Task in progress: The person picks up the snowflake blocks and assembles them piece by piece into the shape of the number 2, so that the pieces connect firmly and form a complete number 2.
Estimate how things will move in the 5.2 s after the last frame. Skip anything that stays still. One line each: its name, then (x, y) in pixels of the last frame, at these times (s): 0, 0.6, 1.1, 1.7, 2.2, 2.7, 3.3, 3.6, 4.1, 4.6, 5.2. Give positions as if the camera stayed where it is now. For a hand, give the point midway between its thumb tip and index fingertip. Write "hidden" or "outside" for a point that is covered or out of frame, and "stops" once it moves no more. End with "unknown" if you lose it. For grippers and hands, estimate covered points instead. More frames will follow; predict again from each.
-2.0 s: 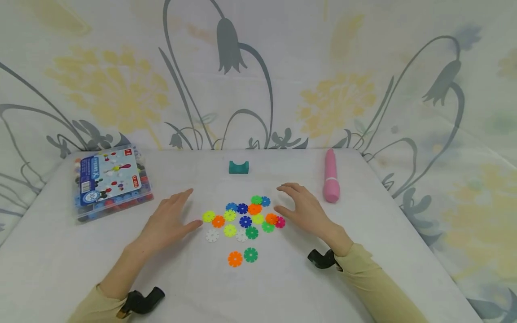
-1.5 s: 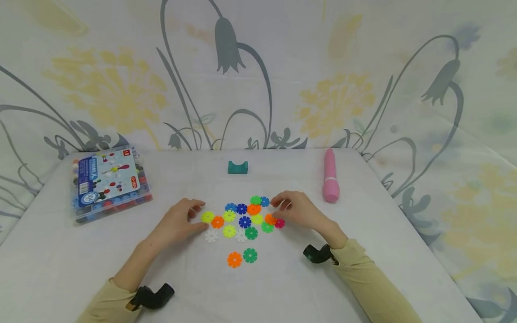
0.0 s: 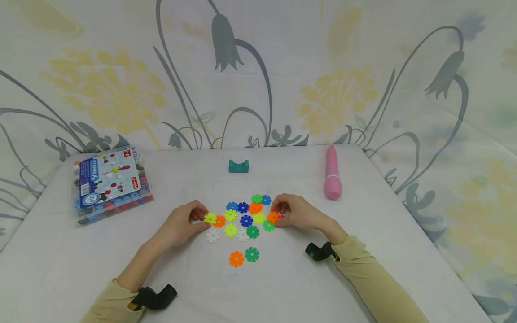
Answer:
yellow snowflake block: (211, 218) (213, 217) (210, 209) (218, 203) (220, 199) (224, 200) (224, 198) (224, 199) (224, 199) (225, 199) (219, 196)
orange snowflake block: (274, 217) (274, 216) (272, 204) (256, 193) (239, 194) (235, 199) (235, 198) stops
left hand: (212, 219) (212, 216) (211, 206) (219, 198) (221, 194) (224, 198) stops
right hand: (275, 218) (275, 216) (275, 204) (261, 193) (245, 193) (242, 199) (241, 199) (241, 199) (241, 199) (241, 199) (255, 196)

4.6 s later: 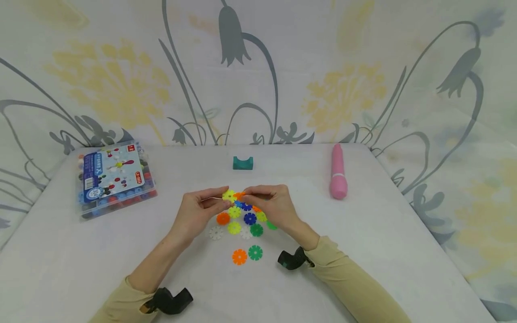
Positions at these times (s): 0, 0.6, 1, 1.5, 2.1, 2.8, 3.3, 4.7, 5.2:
pink snowflake block: (286, 222) (286, 222) (286, 222) (286, 221) (286, 220) (272, 194) (252, 192) (246, 193) (245, 193)
right hand: (245, 197) (260, 194) (279, 202) (284, 217) (287, 222) (269, 197) (253, 192) (246, 195) (245, 192)

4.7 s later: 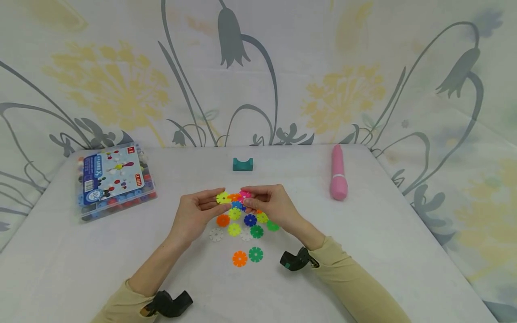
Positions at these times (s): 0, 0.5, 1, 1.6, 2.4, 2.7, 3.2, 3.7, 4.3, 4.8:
yellow snowflake block: (224, 198) (223, 198) (221, 204) (215, 210) (212, 209) stops
orange snowflake block: (235, 196) (235, 196) (230, 200) (225, 205) stops
pink snowflake block: (246, 195) (245, 194) (240, 195) (234, 199) (231, 198) stops
light green snowflake block: (273, 226) (273, 226) (273, 226) (273, 226) (273, 226) (273, 226) (272, 224) (273, 224) (252, 193) (244, 198)
right hand: (246, 197) (245, 193) (246, 194) (244, 197) (274, 220) (273, 223) (274, 223) (274, 223) (258, 195) (250, 199)

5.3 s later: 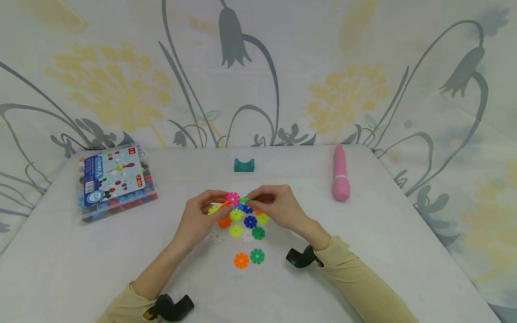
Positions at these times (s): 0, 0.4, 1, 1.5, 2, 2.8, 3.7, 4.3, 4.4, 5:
dark green snowflake block: (258, 233) (258, 233) (258, 233) (258, 233) (258, 233) (259, 234) (251, 194) (248, 198) stops
right hand: (250, 202) (249, 204) (247, 204) (251, 206) (257, 226) (260, 233) (253, 194) (250, 198) stops

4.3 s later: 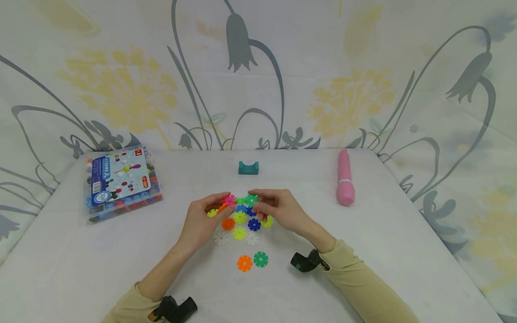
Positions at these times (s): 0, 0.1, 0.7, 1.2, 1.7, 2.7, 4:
yellow snowflake block: (212, 213) (213, 214) (213, 214) (223, 237) (236, 245) (233, 239) (232, 239)
orange snowflake block: (222, 207) (223, 208) (223, 210) (230, 222) (237, 234) (232, 229) (232, 229)
pink snowflake block: (229, 200) (230, 201) (230, 202) (229, 211) (237, 223) (233, 219) (232, 220)
dark green snowflake block: (252, 200) (252, 201) (249, 201) (248, 203) (247, 205) (239, 199) (239, 199)
yellow snowflake block: (267, 222) (267, 222) (267, 222) (267, 222) (267, 222) (266, 221) (264, 205)
left hand: (236, 201) (236, 201) (236, 201) (242, 205) (246, 206) (238, 199) (239, 201)
right hand: (254, 200) (254, 200) (252, 199) (253, 200) (254, 199) (266, 220) (266, 205)

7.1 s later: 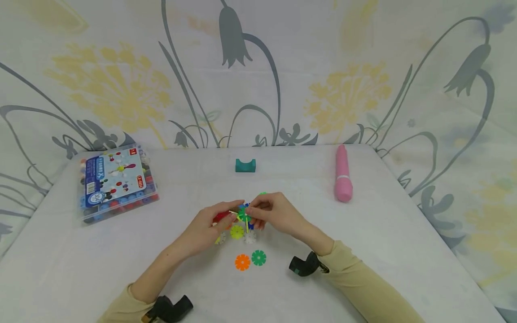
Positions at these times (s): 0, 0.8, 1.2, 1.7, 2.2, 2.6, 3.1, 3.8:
yellow snowflake block: (218, 240) (212, 188) (207, 191) (201, 195) (201, 198) stops
orange snowflake block: (223, 210) (223, 186) (217, 189) (210, 191) (210, 194) stops
pink snowflake block: (221, 216) (233, 183) (228, 187) (220, 188) stops
light green snowflake block: hidden (243, 190) (237, 193) (230, 192) stops
dark green snowflake block: (243, 214) (252, 195) (245, 200) (239, 197) stops
yellow snowflake block: (246, 223) (246, 205) (241, 208) (235, 205) stops
dark blue snowflake block: (250, 225) (250, 225) (250, 225) (250, 225) (254, 224) (237, 222) stops
right hand: (249, 213) (256, 196) (251, 203) (251, 214) (254, 224) (241, 221) (236, 219) (236, 219)

